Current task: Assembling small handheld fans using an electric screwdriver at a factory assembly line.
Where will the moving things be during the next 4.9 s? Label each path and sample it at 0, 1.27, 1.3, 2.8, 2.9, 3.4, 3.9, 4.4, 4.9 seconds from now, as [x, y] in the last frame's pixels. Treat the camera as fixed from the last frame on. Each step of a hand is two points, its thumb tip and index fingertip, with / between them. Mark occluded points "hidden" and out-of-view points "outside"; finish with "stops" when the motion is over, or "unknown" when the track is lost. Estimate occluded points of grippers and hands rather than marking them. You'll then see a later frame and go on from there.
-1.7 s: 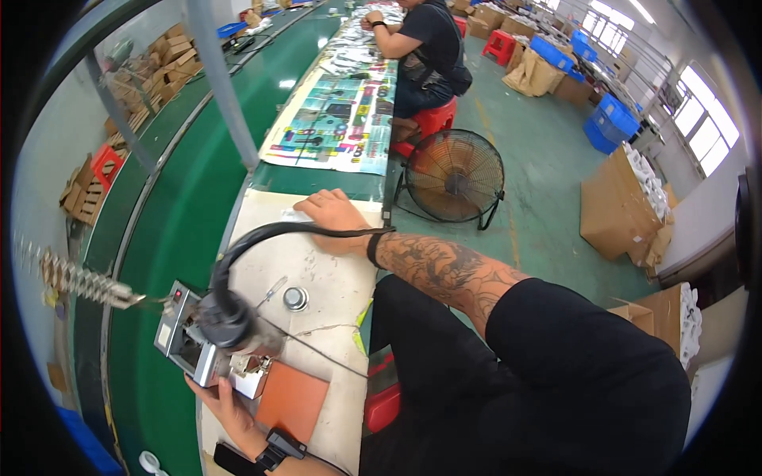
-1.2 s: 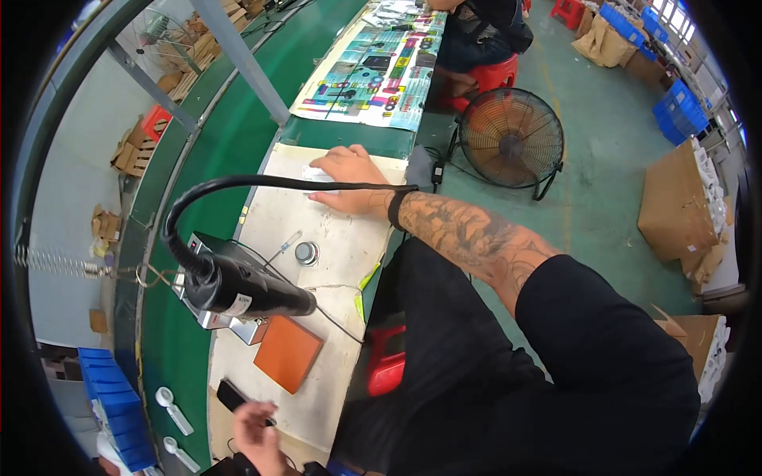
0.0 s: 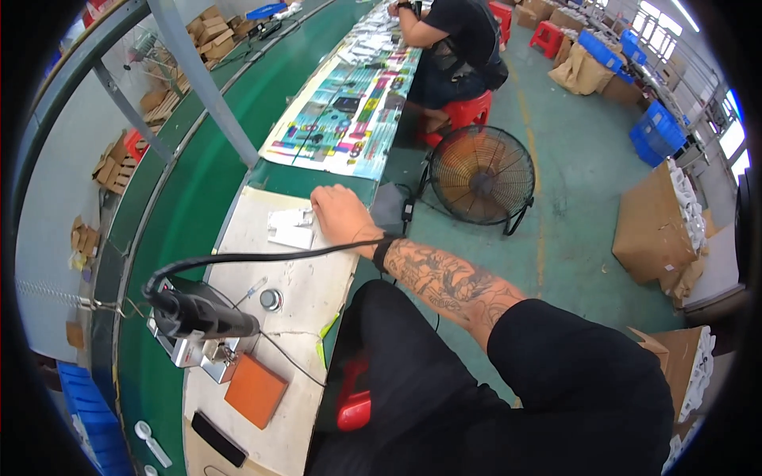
left hand: [340, 447]/[345, 448] [292, 428]/[297, 430] [293, 427]/[299, 429] outside [276, 434]/[291, 443] [280, 415]/[298, 401] [344, 402]/[348, 405] [305, 401]/[306, 398] [304, 405]/[298, 392]
right hand: [323, 208]/[321, 206] [326, 213]/[329, 210] [326, 213]/[329, 210] [325, 390]/[293, 362] [330, 433]/[286, 407] [329, 445]/[286, 418] [349, 387]/[349, 377] [373, 314]/[376, 282] [402, 340]/[394, 301]

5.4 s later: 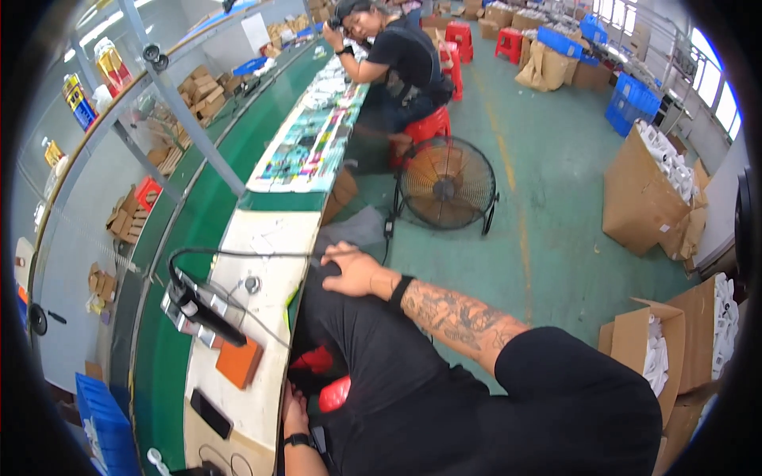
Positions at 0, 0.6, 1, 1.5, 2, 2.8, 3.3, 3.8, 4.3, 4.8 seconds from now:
left hand: [291, 381]/[294, 382] [296, 369]/[301, 372] [311, 339]/[317, 341] [319, 345]/[323, 346] [267, 306]/[271, 309] [321, 360]/[324, 369] [341, 366]/[341, 376] [363, 373]/[356, 379] [379, 334]/[365, 352] [383, 353]/[375, 365]
right hand: [330, 285]/[328, 265] [281, 286]/[275, 255] [265, 275]/[265, 249] [265, 273]/[261, 246] [275, 276]/[267, 251] [275, 275]/[265, 247] [271, 276]/[265, 248] [268, 276]/[264, 247] [273, 275]/[271, 251] [272, 275]/[270, 250]

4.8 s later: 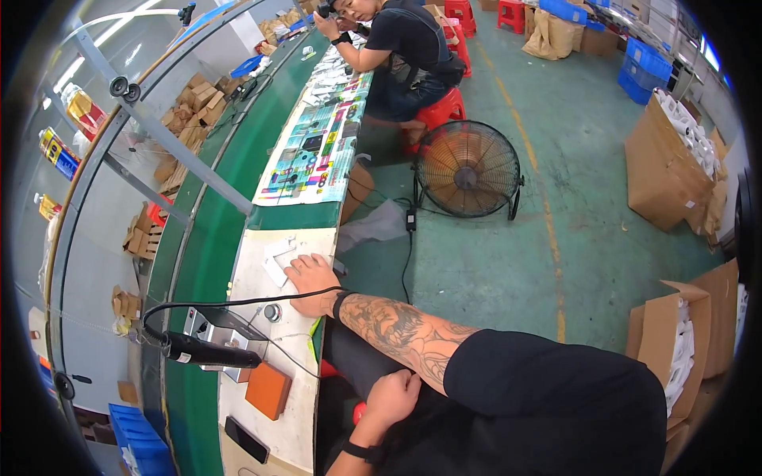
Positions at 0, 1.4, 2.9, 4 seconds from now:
left hand: [421, 377]/[413, 387] [212, 375]/[220, 366] [219, 380]/[223, 369] [227, 381]/[232, 368]

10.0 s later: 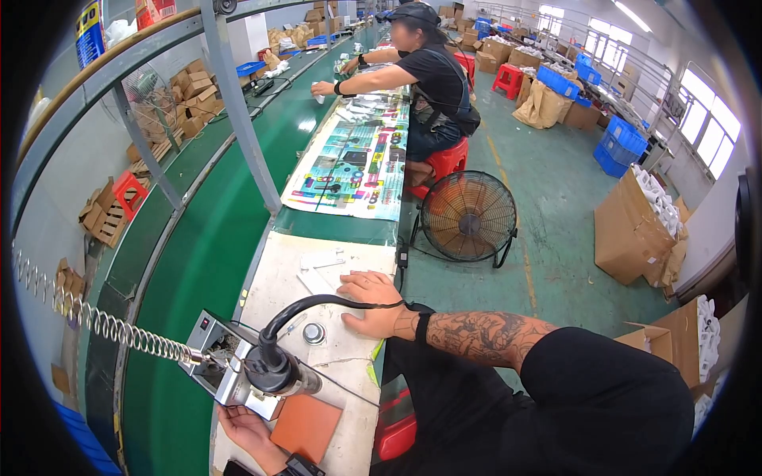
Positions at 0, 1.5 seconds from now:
left hand: [221, 411]/[225, 397] [238, 404]/[232, 398]

